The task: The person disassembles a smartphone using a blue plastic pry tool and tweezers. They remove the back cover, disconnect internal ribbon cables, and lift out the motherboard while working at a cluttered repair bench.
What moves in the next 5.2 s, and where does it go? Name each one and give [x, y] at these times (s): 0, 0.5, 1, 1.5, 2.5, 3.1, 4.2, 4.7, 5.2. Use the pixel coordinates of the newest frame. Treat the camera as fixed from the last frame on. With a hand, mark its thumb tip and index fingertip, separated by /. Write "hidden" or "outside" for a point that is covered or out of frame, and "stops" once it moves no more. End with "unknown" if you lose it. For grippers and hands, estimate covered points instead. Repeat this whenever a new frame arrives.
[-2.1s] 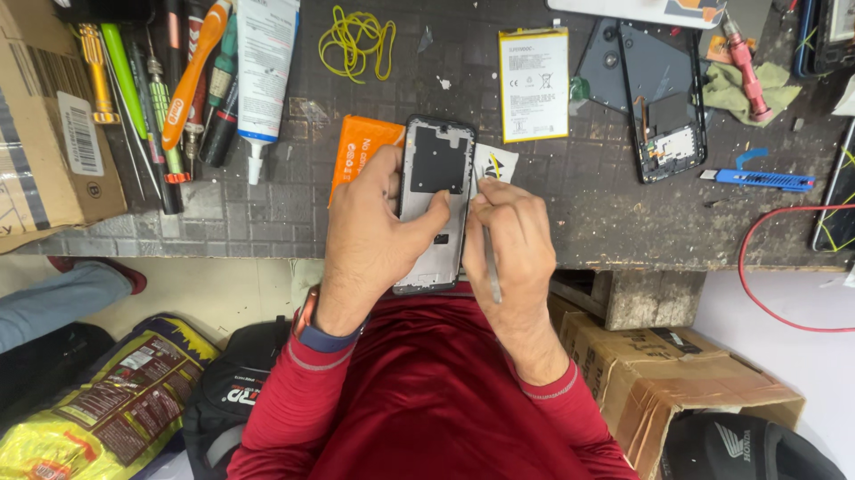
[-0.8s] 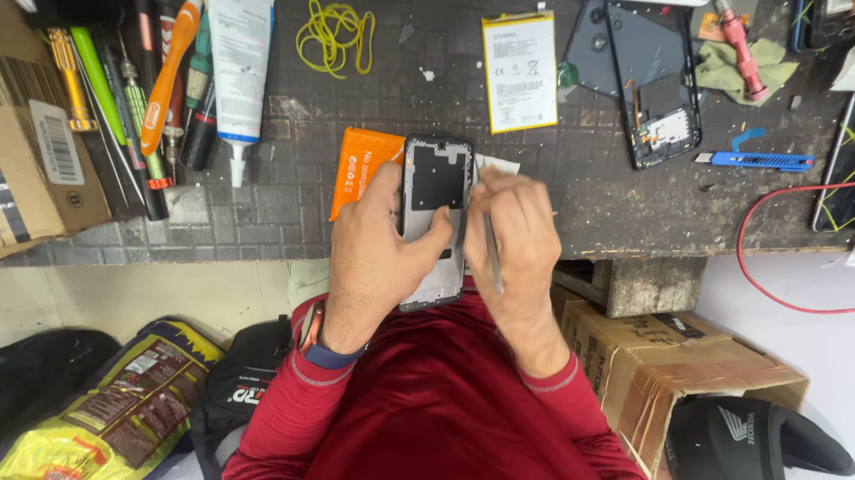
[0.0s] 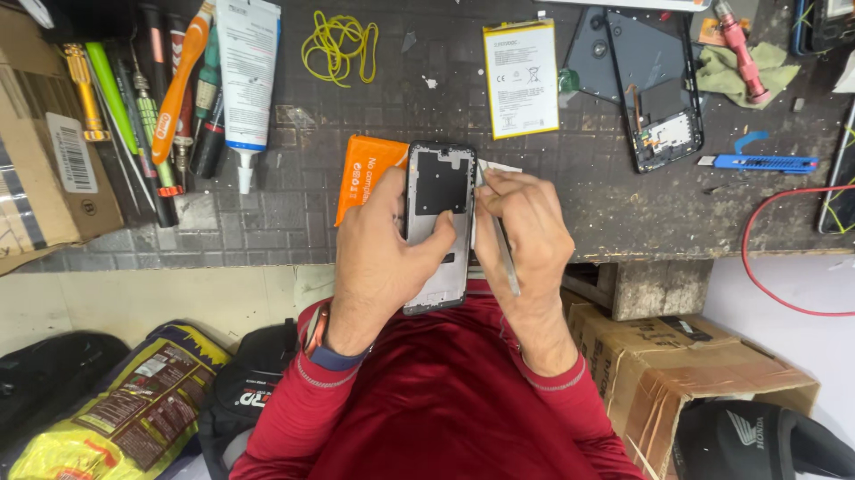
silver and black phone frame: [438, 227] [439, 226] [444, 227] [441, 221] [383, 226] [415, 241] [455, 265] [442, 251] [378, 238]
metal tweezers: [501, 243] [500, 245] [514, 218] [522, 215] [513, 211] [541, 224] [548, 322] [537, 296] [506, 307]
orange and white packet: [393, 171] [393, 171] [393, 171] [388, 173] [447, 186] [478, 190] [481, 167] stops
left hand: [449, 213]/[424, 192] [449, 212]/[427, 187] [452, 219]/[421, 202] [448, 213]/[431, 189] [388, 218]/[380, 183] [409, 231]/[419, 195] [432, 280]/[440, 196] [430, 334]/[377, 217] [421, 263]/[370, 170]
right hand: [482, 198]/[489, 199] [481, 197]/[490, 202] [498, 186]/[509, 166] [489, 198]/[515, 169] [483, 189]/[508, 153] [522, 197]/[531, 171] [489, 266]/[464, 250] [497, 252]/[460, 223] [468, 300]/[456, 292]

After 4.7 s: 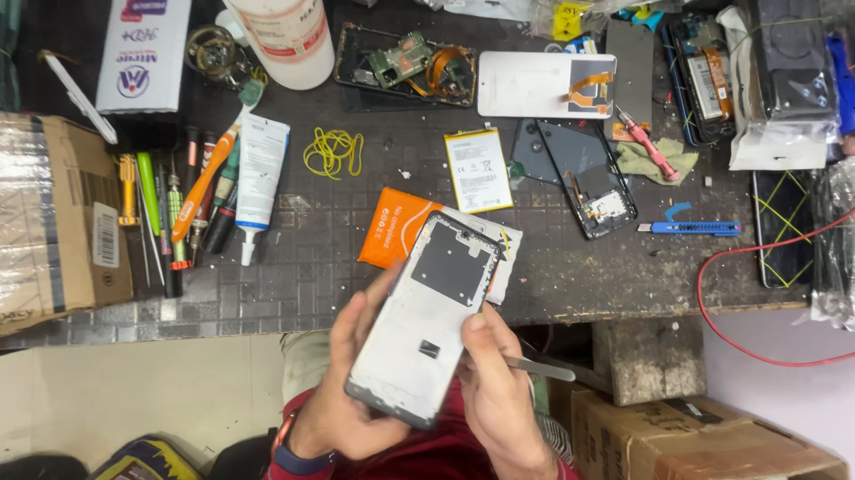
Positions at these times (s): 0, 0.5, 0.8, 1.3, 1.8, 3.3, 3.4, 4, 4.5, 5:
silver and black phone frame: [425, 320] [363, 305] [386, 291] [389, 293] [389, 295] [385, 285] [385, 284] [381, 291] [382, 286] [387, 284]
metal tweezers: [521, 364] [491, 377] [552, 332] [549, 293] [537, 304] [521, 327] [521, 324] [543, 286] [527, 267] [525, 262]
left hand: [416, 406]/[361, 284] [404, 328]/[356, 245] [420, 309]/[393, 232] [430, 316]/[401, 246] [431, 321]/[402, 251] [429, 310]/[397, 239] [428, 311]/[397, 238] [418, 320]/[400, 245] [411, 311]/[401, 242] [416, 309]/[405, 240]
right hand: [477, 320]/[442, 297] [453, 371]/[442, 366] [531, 344]/[527, 337] [536, 288]/[518, 277] [506, 294]/[517, 288] [493, 296]/[504, 294] [490, 294]/[501, 291] [513, 274]/[529, 268] [488, 261]/[506, 249] [488, 254]/[502, 245]

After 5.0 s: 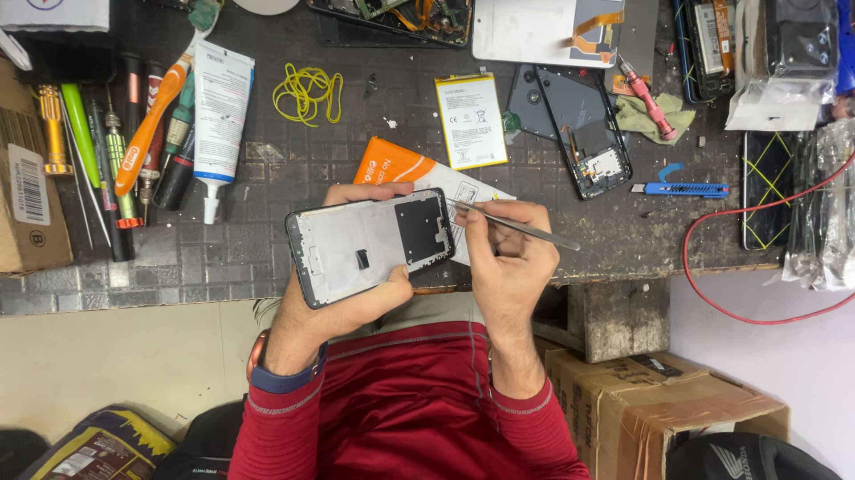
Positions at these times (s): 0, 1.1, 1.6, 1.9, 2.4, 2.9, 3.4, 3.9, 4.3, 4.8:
silver and black phone frame: [370, 247] [372, 243] [369, 233] [363, 228] [371, 214] [383, 195] [363, 208] [392, 175] [387, 191] [392, 193]
metal tweezers: [513, 224] [504, 208] [506, 207] [502, 189] [533, 191] [519, 224] [496, 294] [510, 291] [514, 308] [502, 305]
left hand: [401, 272]/[389, 199] [403, 267]/[389, 197] [402, 253]/[387, 189] [396, 249]/[384, 187] [384, 210]/[387, 194] [396, 183]/[381, 168] [370, 191]/[355, 163] [401, 162]/[394, 123] [407, 192]/[380, 152] [412, 190]/[385, 150]
right hand: [475, 215]/[490, 206] [467, 199]/[478, 194] [463, 195]/[476, 192] [455, 186]/[471, 183] [489, 186]/[505, 181] [500, 217]/[502, 211] [475, 283]/[480, 278] [492, 282]/[498, 278] [477, 283]/[493, 276] [466, 277]/[478, 276]

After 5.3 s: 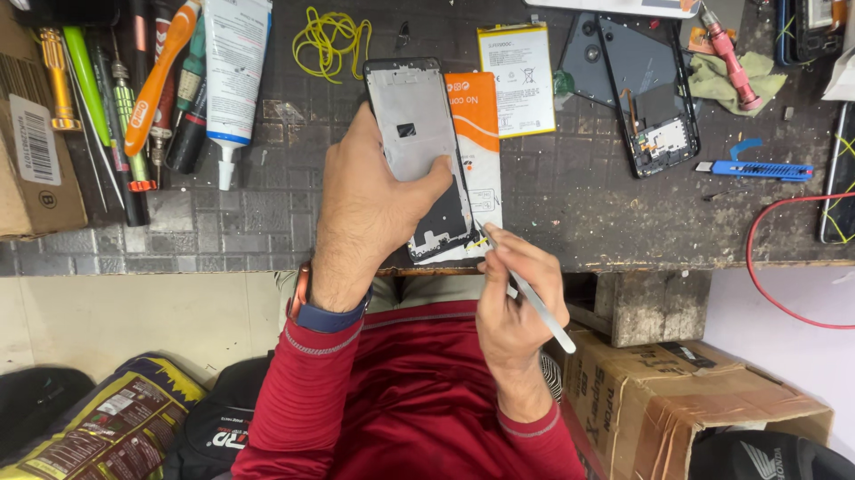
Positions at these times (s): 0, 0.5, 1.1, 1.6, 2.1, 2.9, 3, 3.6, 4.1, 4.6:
metal tweezers: [526, 289] [514, 312] [505, 310] [517, 301] [593, 245] [578, 253] [569, 268] [525, 311] [537, 309] [537, 310]
right hand: [488, 251]/[499, 250] [482, 267]/[498, 274] [482, 257]/[487, 260] [480, 256]/[496, 257] [549, 231]/[564, 217] [520, 245]/[548, 233] [515, 246]/[545, 240] [498, 258]/[508, 272] [495, 261]/[517, 276] [497, 260]/[518, 276]

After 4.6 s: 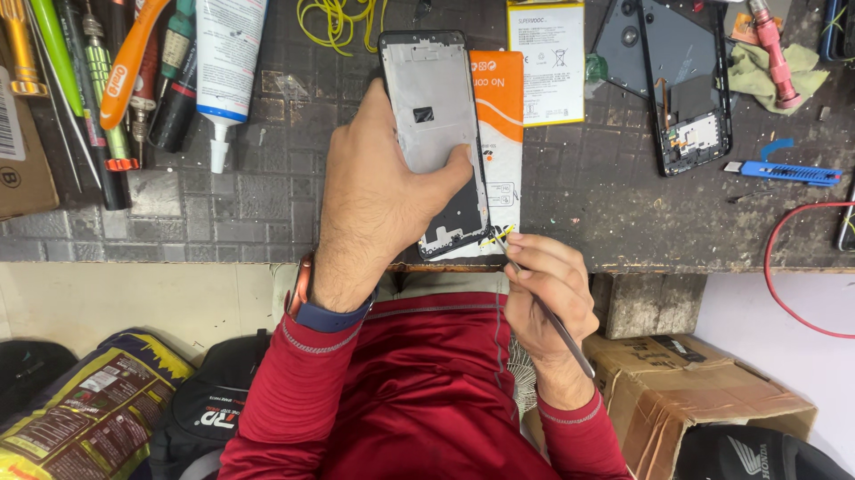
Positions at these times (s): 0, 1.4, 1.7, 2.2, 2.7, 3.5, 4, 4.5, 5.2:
silver and black phone frame: [436, 143] [438, 148] [437, 157] [441, 156] [445, 150] [442, 160] [453, 158] [457, 159] [467, 198]
metal tweezers: [545, 308] [509, 321] [498, 289] [492, 248] [508, 203] [529, 159] [546, 219] [574, 111] [641, 81]
left hand: [464, 147]/[423, 100] [464, 158]/[426, 98] [462, 166]/[427, 105] [465, 164]/[430, 105] [467, 161]/[432, 103] [450, 151]/[429, 124] [465, 145]/[430, 128] [469, 150]/[438, 123] [479, 199]/[468, 158]
right hand: [504, 254]/[527, 272] [492, 254]/[494, 272] [486, 232]/[490, 246] [491, 206]/[491, 210] [494, 170]/[496, 169] [508, 128]/[517, 124] [508, 185]/[523, 190] [518, 86]/[544, 96] [639, 88]/[593, 98]

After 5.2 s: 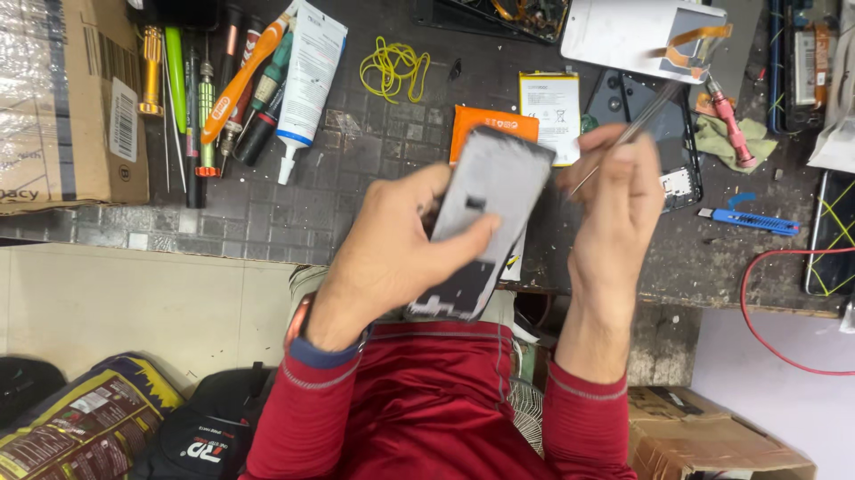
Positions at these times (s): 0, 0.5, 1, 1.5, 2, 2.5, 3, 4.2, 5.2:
silver and black phone frame: [481, 223] [509, 303] [430, 273] [426, 235] [429, 239] [425, 236] [422, 228] stops
metal tweezers: [625, 137] [608, 166] [564, 198] [615, 225] [583, 230] [583, 228] [581, 241] [537, 312] [528, 290]
left hand: [492, 222]/[483, 190] [448, 254]/[502, 269] [527, 307]/[460, 208] [504, 266]/[449, 182] [496, 252]/[449, 190] [493, 253]/[445, 188] [489, 249]/[444, 183] [485, 254]/[447, 177] [484, 254]/[451, 179]
right hand: [623, 142]/[587, 150] [601, 204]/[575, 199] [558, 235]/[531, 226] [571, 226]/[582, 212] [532, 227]/[549, 220] [530, 225]/[548, 219] [524, 226]/[544, 220] [505, 263]/[515, 259] [508, 251]/[509, 239]

